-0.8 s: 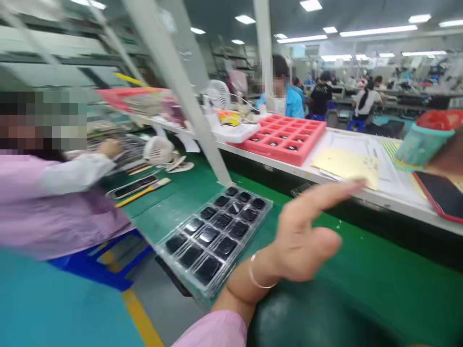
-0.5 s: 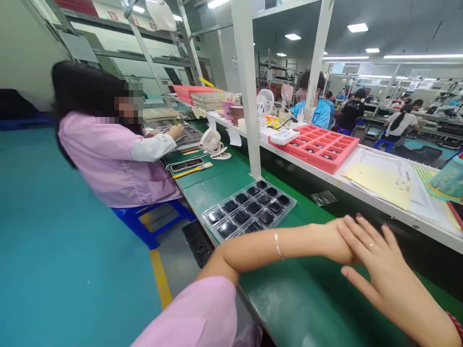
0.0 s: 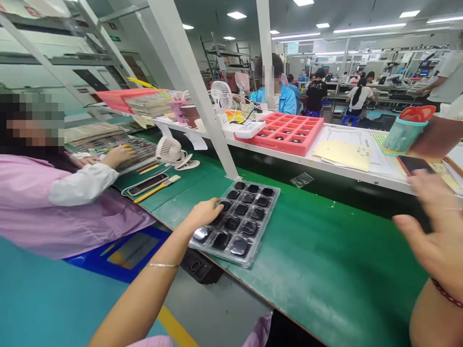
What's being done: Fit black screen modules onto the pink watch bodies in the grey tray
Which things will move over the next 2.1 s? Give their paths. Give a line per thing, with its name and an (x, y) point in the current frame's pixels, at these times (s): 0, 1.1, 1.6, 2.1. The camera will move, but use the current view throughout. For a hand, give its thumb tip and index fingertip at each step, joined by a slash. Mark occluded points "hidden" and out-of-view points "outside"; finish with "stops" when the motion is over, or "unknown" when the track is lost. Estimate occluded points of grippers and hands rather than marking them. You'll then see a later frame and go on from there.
clear tray of black screens: (237, 220) (327, 243) (355, 270) (349, 257)
left hand: (222, 205)/(219, 204) (319, 231)/(319, 212) (308, 236)/(315, 216) (320, 248)/(331, 233)
right hand: (405, 218)/(418, 181) (338, 235)/(339, 216) (385, 245)/(400, 228) (396, 249)/(404, 227)

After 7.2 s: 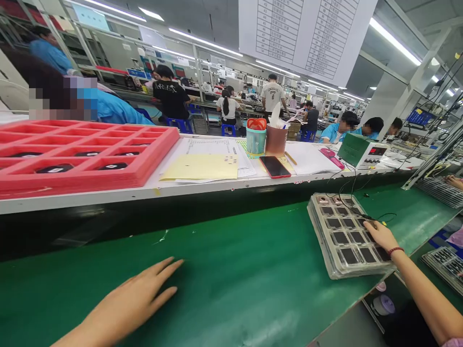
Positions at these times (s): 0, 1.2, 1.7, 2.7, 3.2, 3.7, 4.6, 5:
grey watch tray: (347, 239) hidden (233, 289) (225, 316) (224, 299) (192, 313) (228, 310) (233, 312)
clear tray with black pads: (350, 230) hidden (237, 278) (219, 308) (220, 292) (185, 306) (226, 300) (231, 302)
black charging cable: (376, 217) (337, 221) (325, 226) (268, 248) (268, 220) (269, 204) (327, 230) (325, 224)
right hand: (365, 223)/(368, 225) (349, 198)/(351, 195) unknown

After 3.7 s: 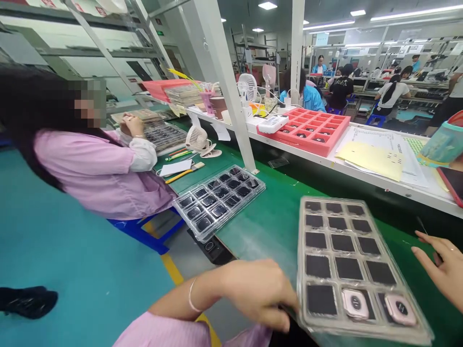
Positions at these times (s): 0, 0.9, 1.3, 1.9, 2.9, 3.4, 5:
grey watch tray: (347, 265) (362, 287) (364, 293) (380, 304) stops
clear tray with black pads: (346, 255) (356, 277) (359, 283) (372, 291) stops
black charging cable: (424, 229) outside outside outside outside outside hidden
pink smartwatch: (400, 308) (400, 308) (400, 308) (400, 308) (391, 243) (399, 255) (291, 190)
left hand: (292, 338)/(298, 320) (314, 333)/(344, 286) (309, 346)/(341, 304) (358, 269)/(371, 268) (403, 230)/(410, 238) (404, 226)/(413, 246) (369, 213)/(399, 230)
right hand: (413, 251)/(415, 234) (445, 274)/(436, 273) (422, 260)/(420, 261) (435, 252)/(435, 259) (436, 261)/(431, 266) (431, 254)/(426, 259) unknown

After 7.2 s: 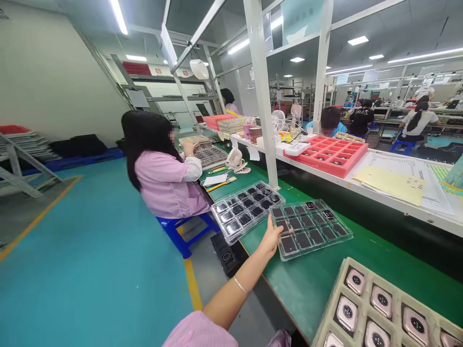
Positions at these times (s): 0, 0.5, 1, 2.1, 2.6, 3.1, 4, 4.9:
clear tray of black screens: (247, 207) (248, 204) (255, 199) stops
grey watch tray: (394, 318) (394, 318) (385, 306) (381, 295) (384, 298) outside (366, 312) (399, 302)
black charging cable: hidden hidden outside (456, 301) outside outside outside outside
pink smartwatch: hidden hidden (322, 291) (322, 291) (322, 291) (322, 291) (322, 291) (443, 305)
left hand: (282, 227)/(270, 216) (255, 219)/(253, 209) (284, 225)/(286, 210) (311, 269)/(319, 249) (333, 245)/(337, 233) (354, 309)/(371, 293) (303, 279)/(309, 259) (411, 282)/(434, 293)

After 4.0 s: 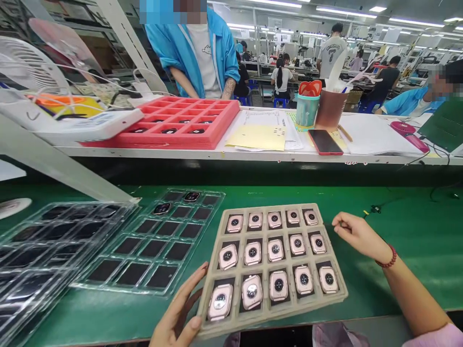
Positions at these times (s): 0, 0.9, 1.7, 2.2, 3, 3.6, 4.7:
black charging cable: (366, 216) (364, 215) (372, 231) (375, 233) (375, 238) (374, 241) (363, 225)
left hand: (195, 306)/(201, 272) (296, 212)/(308, 209) (295, 215)/(307, 210) (295, 215)/(306, 211) (297, 216)/(306, 211) (298, 216)/(307, 210) (295, 204)/(301, 205)
right hand: (334, 229)/(333, 229) (315, 208)/(319, 215) (327, 243)/(330, 250) (324, 233)/(327, 242) (341, 284)/(345, 293) (335, 268)/(338, 277) (297, 211)/(308, 219)

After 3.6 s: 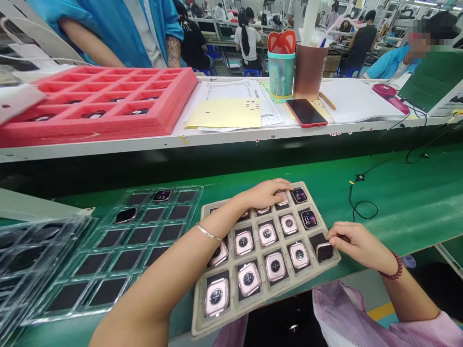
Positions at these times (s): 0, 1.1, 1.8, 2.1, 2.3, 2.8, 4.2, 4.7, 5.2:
black charging cable: (363, 208) (352, 195) (352, 207) (356, 207) (355, 206) (355, 211) (337, 199) (338, 197) (336, 211)
left hand: (287, 197)/(296, 189) (282, 185)/(289, 185) (283, 186)/(289, 185) (282, 187)/(289, 185) (283, 187)/(289, 185) (283, 187)/(289, 185) (241, 205)/(253, 200) stops
right hand: (329, 239)/(332, 246) (285, 192)/(298, 197) (295, 226)/(299, 230) (295, 211)/(299, 219) (292, 215)/(298, 220) (304, 242)/(306, 245) (267, 202)/(270, 206) (264, 197)/(277, 203) (272, 221)/(273, 224)

